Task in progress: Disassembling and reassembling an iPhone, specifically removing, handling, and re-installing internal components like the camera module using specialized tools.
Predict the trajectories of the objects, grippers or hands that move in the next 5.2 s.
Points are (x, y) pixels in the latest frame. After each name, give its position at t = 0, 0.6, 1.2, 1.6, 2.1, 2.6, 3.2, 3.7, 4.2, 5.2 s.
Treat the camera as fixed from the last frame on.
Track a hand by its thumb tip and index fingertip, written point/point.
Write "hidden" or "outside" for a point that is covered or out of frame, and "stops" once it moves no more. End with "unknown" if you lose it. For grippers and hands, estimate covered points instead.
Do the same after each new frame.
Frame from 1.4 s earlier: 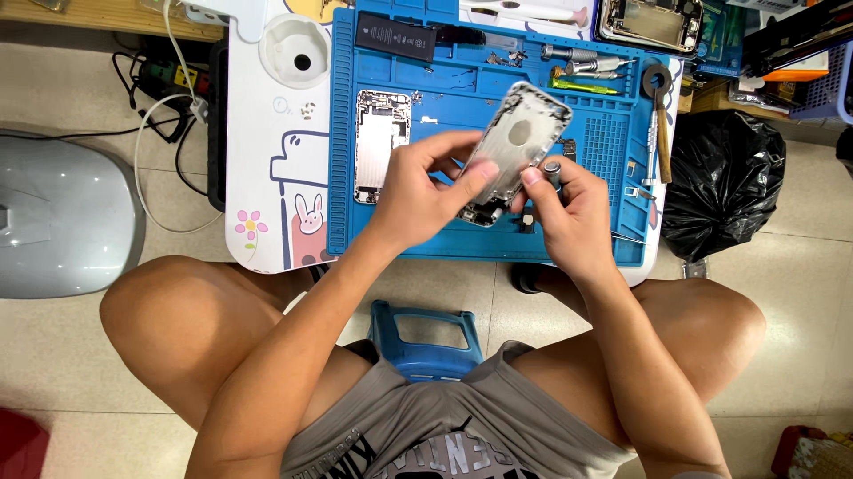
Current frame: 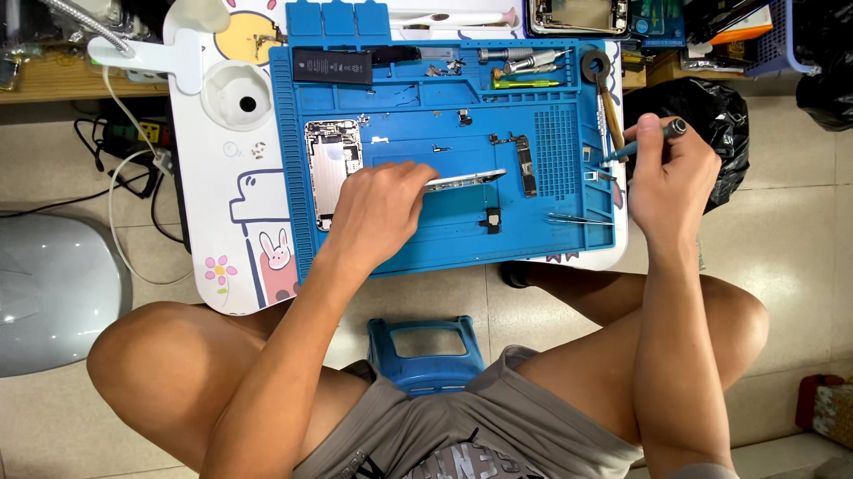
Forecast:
silver iPhone rear housing: (437, 185) (439, 185) (444, 184) (448, 188) (228, 102) (243, 124) (357, 148) (418, 179) (420, 180) (416, 173)
blue precision screwdriver: (641, 144) (612, 117) (584, 111) (579, 116) (573, 123) stops
left hand: (413, 187)/(429, 182) (415, 187)/(425, 182) (416, 188)/(427, 184) (414, 192)/(434, 187) (207, 146)/(214, 129) (215, 159)/(225, 141) (325, 163)/(341, 153) (390, 185)/(402, 184) (392, 189)/(404, 183) (390, 184)/(411, 158)
right hand: (652, 115)/(627, 140) (608, 110)/(614, 94) (577, 126)/(588, 103) (492, 90)/(485, 84) (377, 93)/(377, 91) (376, 93)/(375, 105) (452, 192)/(462, 195) (479, 189)/(476, 185) (470, 190)/(464, 196) (452, 175)/(450, 177)

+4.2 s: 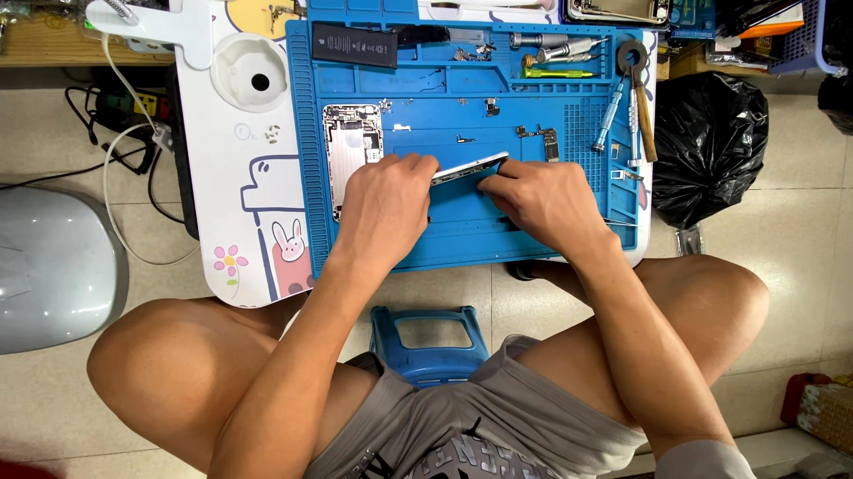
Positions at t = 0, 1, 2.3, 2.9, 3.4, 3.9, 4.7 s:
left hand: (417, 183)/(431, 176) (416, 177)/(440, 151) stops
right hand: (500, 186)/(492, 193) (481, 170)/(478, 172) (474, 176)/(477, 174) (469, 176)/(471, 176) (467, 174)/(477, 179) (470, 176)/(475, 173) (471, 178)/(470, 176)

